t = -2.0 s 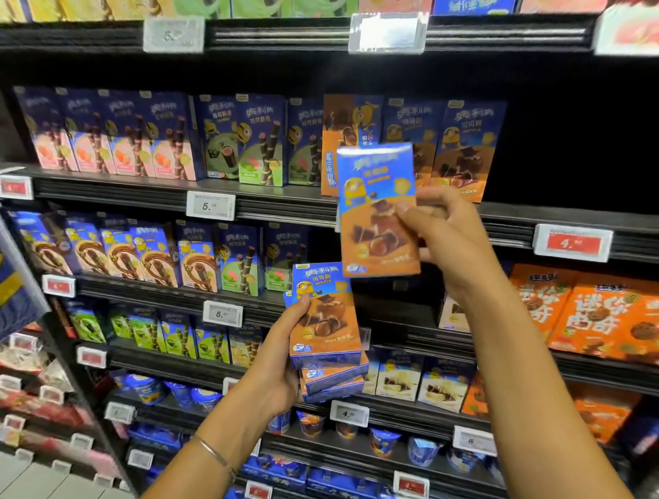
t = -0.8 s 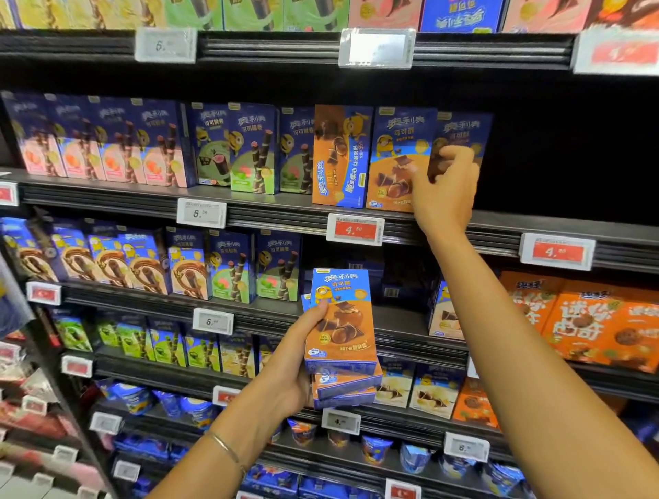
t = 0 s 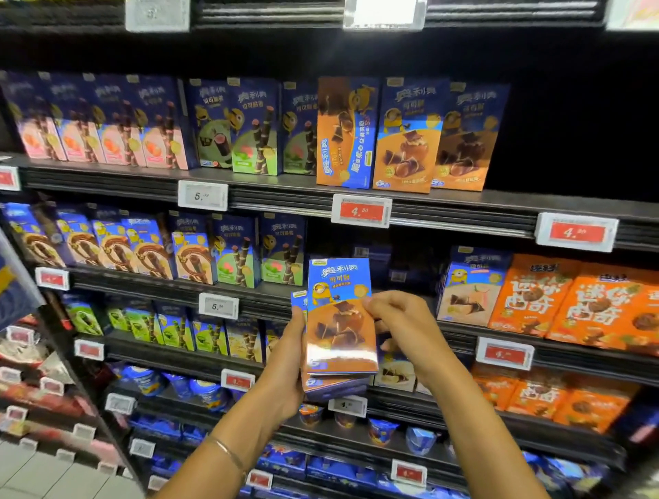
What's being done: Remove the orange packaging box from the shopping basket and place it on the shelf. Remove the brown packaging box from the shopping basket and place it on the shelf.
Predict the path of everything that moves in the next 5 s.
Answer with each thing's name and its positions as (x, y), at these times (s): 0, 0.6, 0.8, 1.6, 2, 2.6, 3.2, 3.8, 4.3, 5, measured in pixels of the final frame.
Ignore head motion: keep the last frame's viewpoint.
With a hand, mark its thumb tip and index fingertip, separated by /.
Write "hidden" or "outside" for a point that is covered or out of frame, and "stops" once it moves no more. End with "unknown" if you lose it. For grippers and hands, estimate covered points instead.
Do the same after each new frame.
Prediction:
orange and blue Oreo box: (341, 315) (490, 122) (489, 123) (509, 117) (509, 117) (509, 117) (509, 117) (509, 117) (509, 117) hidden
orange and blue Oreo box: (336, 381) (356, 331) (360, 329) (361, 332) (352, 275) (457, 117) (446, 138) (447, 138) (445, 138) hidden
orange and blue Oreo box: (336, 393) hidden hidden hidden hidden (363, 131) (371, 133) (374, 135) (375, 135) hidden
left hand: (301, 308)/(335, 322) (328, 299)/(362, 321) (333, 297)/(362, 319) (331, 295)/(365, 316) (314, 231)/(329, 236) (348, 131)/(318, 96) (361, 128)/(340, 106) (384, 150)/(313, 115) (382, 150)/(322, 124) (256, 384)/(255, 373)
right hand: (365, 297)/(360, 308) (514, 114)/(502, 114) (517, 115)/(505, 126) (507, 139)/(528, 132) (409, 232)/(400, 232) (466, 131)/(474, 122) (453, 151)/(481, 141) (455, 139)/(480, 134) (454, 136)/(480, 132) (383, 342)/(377, 336)

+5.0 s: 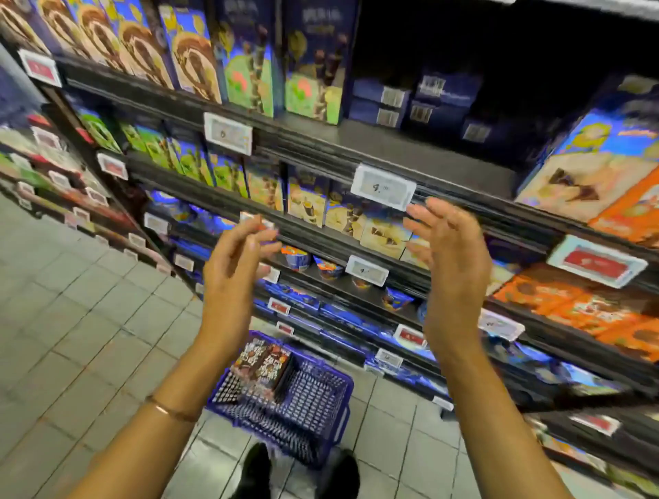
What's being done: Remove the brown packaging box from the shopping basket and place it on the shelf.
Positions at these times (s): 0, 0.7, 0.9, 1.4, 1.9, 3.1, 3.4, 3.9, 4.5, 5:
brown mini cookie box: (274, 368) (274, 368) (274, 368) (274, 368) (272, 367) (276, 370) (284, 367) (277, 371) (259, 361) (256, 362)
brown mini cookie box: hidden hidden hidden hidden hidden hidden (280, 391) (275, 387) (269, 383) (268, 382)
left hand: (257, 232)/(261, 220) (233, 375)/(241, 383) (250, 375)/(257, 383) (255, 368)/(267, 368) (257, 371)/(270, 379) (269, 373)/(281, 376) (273, 377)/(283, 373) (278, 379)/(282, 367) (257, 361)/(266, 359) (253, 360)/(264, 361)
right hand: (434, 215)/(426, 205) (290, 391)/(287, 406) (293, 385)/(291, 400) (296, 376)/(295, 385) (285, 356)/(287, 357) (277, 370)/(287, 358) (285, 365)/(287, 352) (277, 369)/(276, 358) (275, 390)/(279, 393) (267, 385)/(275, 386)

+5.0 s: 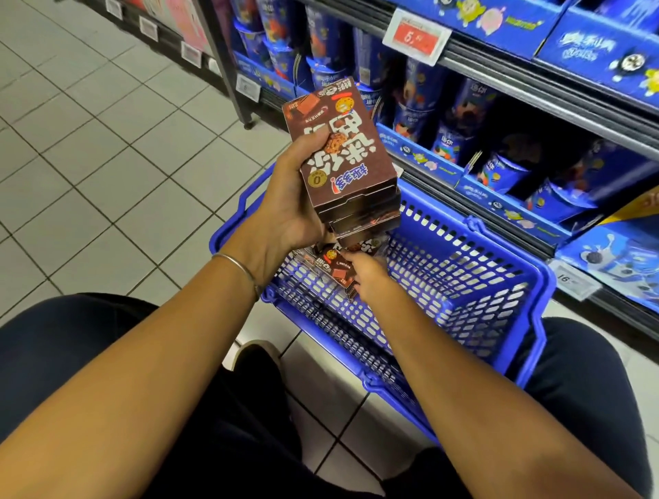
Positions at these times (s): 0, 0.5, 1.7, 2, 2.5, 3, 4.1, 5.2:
brown mini cookie box: (339, 143) (362, 146) (365, 161) (370, 156) outside hidden hidden hidden
brown mini cookie box: (345, 259) (343, 263) (463, 135) (454, 123) hidden hidden hidden hidden
brown mini cookie box: (360, 213) (378, 220) (362, 232) hidden hidden hidden hidden hidden
brown mini cookie box: (368, 229) (383, 236) (361, 241) hidden hidden hidden hidden hidden
left hand: (332, 138)/(358, 154) (357, 142)/(382, 158) (380, 155)/(389, 165) (395, 135)/(397, 155) outside unknown
right hand: (339, 254)/(353, 262) (345, 259)/(366, 266) (467, 148)/(436, 140) (456, 145)/(430, 142) outside unknown

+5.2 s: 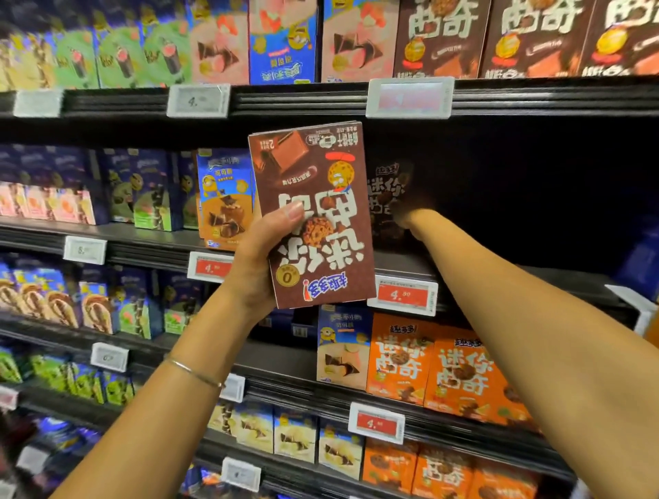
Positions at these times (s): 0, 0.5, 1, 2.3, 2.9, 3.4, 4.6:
brown mini cookie box: (313, 215) (316, 216) (318, 217) (451, 205) (447, 204) (431, 201) (426, 202)
brown mini cookie box: (391, 204) (380, 198) (365, 190) (365, 190) (365, 190) (365, 190) hidden
brown mini cookie box: hidden hidden hidden (292, 198) (301, 199) (306, 200) (330, 231)

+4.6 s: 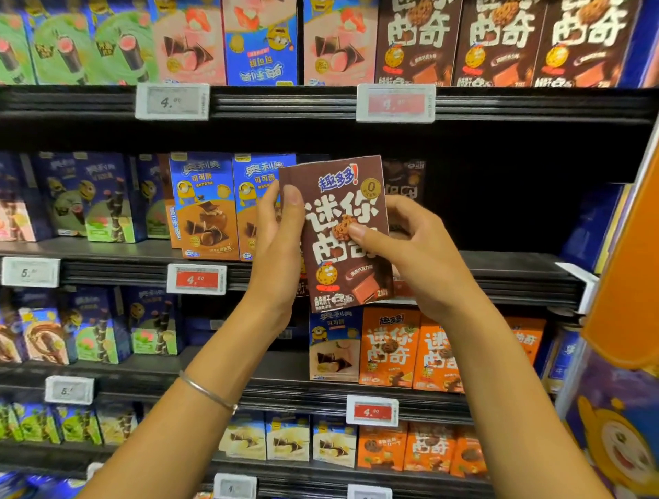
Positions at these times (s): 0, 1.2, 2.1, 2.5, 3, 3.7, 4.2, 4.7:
brown mini cookie box: (338, 234) (453, 201) (449, 200) (465, 186) (465, 186) (465, 186) (456, 199) (455, 197)
brown mini cookie box: hidden (350, 218) (343, 221) (345, 224) (400, 204) (378, 205) (373, 204) (371, 206)
left hand: (292, 188)/(287, 182) (319, 196)/(304, 182) (315, 197)/(305, 187) (315, 200)/(305, 187) (400, 198)/(360, 154) (402, 215)/(396, 149) (387, 213)/(386, 151) (395, 187)/(384, 168)
right hand: (353, 223)/(365, 201) (444, 191)/(460, 188) (440, 193)/(451, 191) (405, 172)/(403, 176) (402, 192)/(420, 181) (398, 185)/(398, 177) (442, 178)/(452, 185) (436, 182)/(438, 188)

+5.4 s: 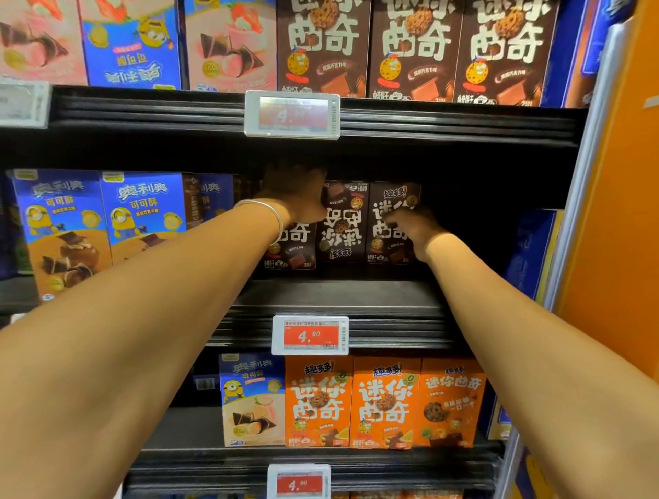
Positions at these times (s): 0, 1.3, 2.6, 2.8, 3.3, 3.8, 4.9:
left hand: (323, 210)/(318, 189) (325, 216)/(320, 175) (361, 180)/(333, 160) (361, 197)/(335, 192) outside/(71, 487) outside outside
right hand: (380, 215)/(387, 215) (376, 219)/(382, 216) (396, 184)/(402, 192) (396, 187)/(395, 200) (293, 374)/(286, 344) outside outside

